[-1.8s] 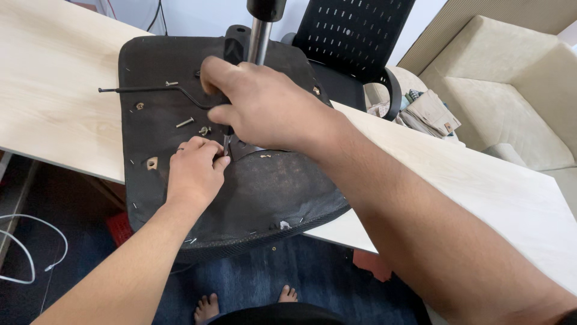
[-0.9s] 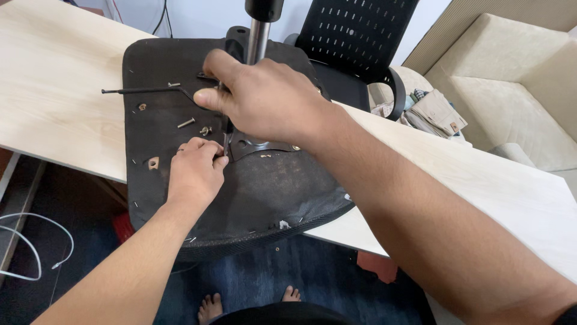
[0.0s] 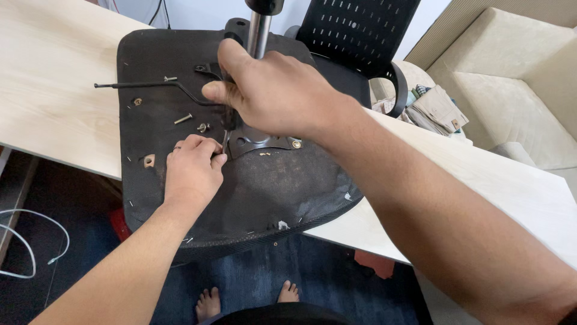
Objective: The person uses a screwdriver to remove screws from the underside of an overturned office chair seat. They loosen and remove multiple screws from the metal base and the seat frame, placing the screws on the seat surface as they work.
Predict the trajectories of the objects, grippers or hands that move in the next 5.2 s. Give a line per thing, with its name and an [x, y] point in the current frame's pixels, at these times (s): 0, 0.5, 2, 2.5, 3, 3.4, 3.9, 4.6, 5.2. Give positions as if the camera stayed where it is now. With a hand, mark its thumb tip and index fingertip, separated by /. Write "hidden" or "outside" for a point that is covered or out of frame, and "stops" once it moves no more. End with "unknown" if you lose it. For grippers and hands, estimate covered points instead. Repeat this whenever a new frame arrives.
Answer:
black-handled screwdriver: [228, 117] [225, 128] [228, 101] [215, 111] [216, 125] [226, 114] [236, 109] [237, 120] [238, 112]
left hand: [222, 157]/[217, 154] [222, 157]/[217, 153] [237, 120]/[229, 103] [235, 121]/[216, 110] [233, 127]/[219, 114] [237, 134]/[226, 128] [243, 133]/[235, 120] [251, 131]/[240, 114] [250, 126]/[236, 112]
right hand: [219, 93]/[242, 79] [221, 118]/[215, 94] [239, 104]/[222, 90] [208, 93]/[187, 61] [210, 105]/[206, 68] [217, 113]/[221, 92] [231, 111]/[239, 87] [245, 107]/[242, 85] [249, 96]/[243, 65]

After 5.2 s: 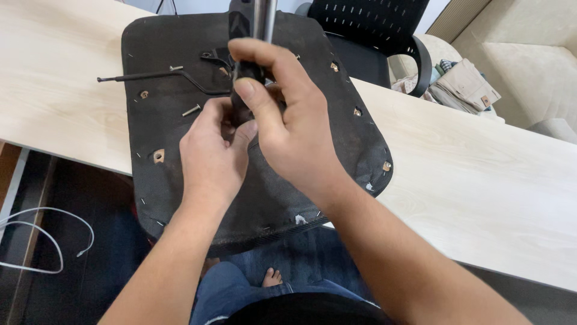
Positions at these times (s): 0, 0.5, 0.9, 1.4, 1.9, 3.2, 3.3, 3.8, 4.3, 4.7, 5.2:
black-handled screwdriver: [240, 108] [220, 96] [225, 85] [223, 81] [221, 82] [226, 82] [225, 82] [220, 82] [219, 79] [234, 71] [241, 65]
left hand: [256, 122]/[239, 107] [239, 107]/[223, 100] [239, 98]/[222, 80] [241, 92]/[223, 81] [243, 95]/[224, 85] [241, 98]/[225, 84] [242, 100]/[220, 87] [241, 95]/[220, 85] [240, 91]/[221, 78] [254, 78]/[245, 68] [252, 71]/[249, 59]
right hand: [249, 91]/[240, 56] [207, 48]/[191, 15] [206, 26]/[192, 0] [213, 26]/outside [204, 30]/[192, 8] [219, 25]/outside [214, 22]/outside [210, 29]/outside [206, 32]/outside [229, 15]/outside [245, 10]/outside

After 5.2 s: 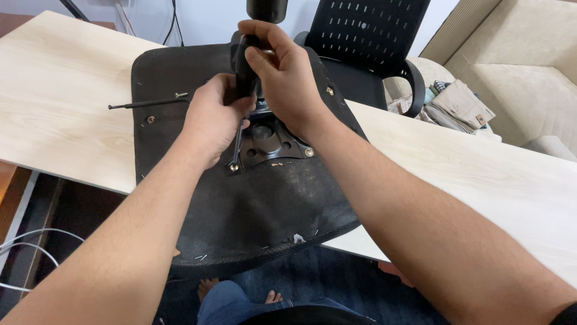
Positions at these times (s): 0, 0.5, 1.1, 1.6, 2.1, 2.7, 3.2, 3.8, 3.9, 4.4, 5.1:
left hand: [254, 98]/[251, 88] [256, 101]/[245, 87] [254, 106]/[236, 91] [256, 107]/[246, 95] [256, 102]/[252, 96] [261, 111]/[242, 98] [263, 117]/[239, 103] [260, 115]/[242, 105] [260, 108]/[245, 100] [259, 107]/[243, 99] [262, 108]/[237, 98]
right hand: [246, 49]/[239, 24] [247, 52]/[236, 26] [248, 54]/[244, 28] [242, 66]/[241, 37] [235, 56]/[231, 32] [240, 59]/[244, 38] [243, 59]/[242, 40] [240, 62]/[240, 42] [243, 55]/[236, 35] [247, 52]/[241, 35] [238, 58]/[241, 32]

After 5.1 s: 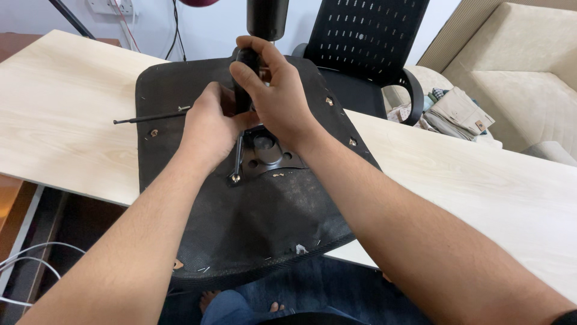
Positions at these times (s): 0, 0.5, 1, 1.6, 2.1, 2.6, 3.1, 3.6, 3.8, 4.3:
left hand: [259, 116]/[234, 106] [259, 115]/[236, 109] [260, 119]/[236, 108] [263, 119]/[237, 108] [258, 116]/[245, 102] [251, 114]/[240, 105] [259, 125]/[238, 111] [259, 125]/[244, 112] [254, 113]/[250, 107] [253, 110]/[247, 104]

